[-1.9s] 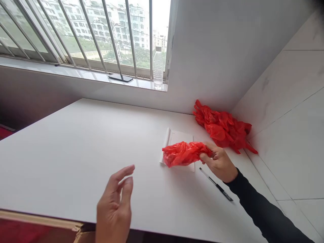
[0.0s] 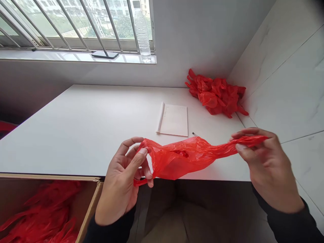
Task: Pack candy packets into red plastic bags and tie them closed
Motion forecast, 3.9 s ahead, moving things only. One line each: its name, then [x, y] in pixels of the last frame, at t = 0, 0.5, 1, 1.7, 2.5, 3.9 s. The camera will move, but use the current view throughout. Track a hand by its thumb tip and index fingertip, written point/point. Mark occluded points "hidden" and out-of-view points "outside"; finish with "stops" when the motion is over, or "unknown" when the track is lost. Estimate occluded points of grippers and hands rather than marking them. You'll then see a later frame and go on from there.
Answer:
red plastic bag of candy: [180, 157] [175, 163] [173, 170] [172, 174] [173, 169] [209, 196]
left hand: [151, 150]/[145, 140] [157, 167]/[150, 149] [159, 169]/[160, 180] [154, 172]/[152, 179] [147, 175]/[146, 169] unknown
right hand: [222, 149]/[218, 147] [183, 163]/[183, 164] [172, 166]/[165, 163] [186, 175]/[183, 175] [201, 169]/[190, 149] [205, 189]/[192, 169]

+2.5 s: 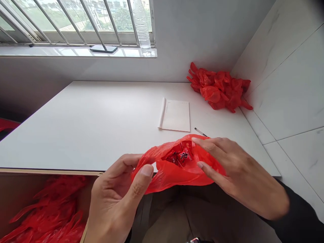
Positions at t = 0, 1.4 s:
red plastic bag of candy: [177, 163] [218, 188]
right hand: [205, 163]/[194, 143] [212, 181]/[199, 161]

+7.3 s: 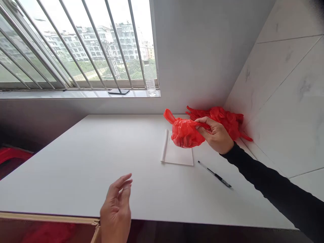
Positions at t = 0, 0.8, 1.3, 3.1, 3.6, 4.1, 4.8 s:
red plastic bag of candy: [186, 132] [185, 184] [185, 187] [183, 196] [183, 190] [180, 189] [178, 194]
left hand: [135, 184]/[135, 175] [172, 190]/[172, 185] [173, 192]/[174, 190] [180, 208]/[173, 201] [169, 194]/[157, 187] [150, 185]/[152, 215] [155, 199]/[149, 178]
right hand: [196, 127]/[193, 125] [196, 187]/[193, 182] [201, 185]/[195, 181] [194, 188]/[191, 185] [184, 185]/[175, 179] [179, 190]/[174, 189] [169, 187]/[173, 188]

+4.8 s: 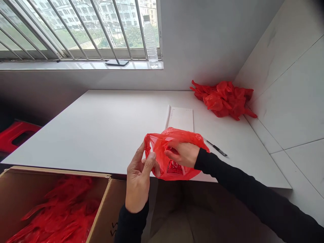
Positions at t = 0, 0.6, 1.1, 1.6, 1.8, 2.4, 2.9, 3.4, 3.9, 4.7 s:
left hand: [153, 155]/[148, 140] [156, 154]/[151, 139] [155, 154]/[151, 138] [156, 154]/[151, 137] [156, 154]/[151, 137] [161, 154]/[155, 136] [159, 154]/[153, 137] stops
right hand: [167, 151]/[170, 153] [172, 147]/[173, 148] [181, 158]/[174, 152] unknown

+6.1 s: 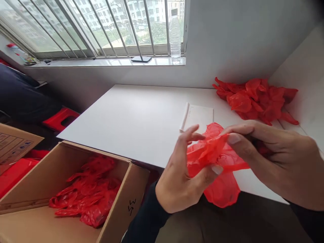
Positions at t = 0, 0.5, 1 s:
red plastic bag of candy: [218, 164] [211, 197] [191, 215]
left hand: [218, 167]/[207, 140] [194, 169]/[201, 175] [203, 189]/[211, 219]

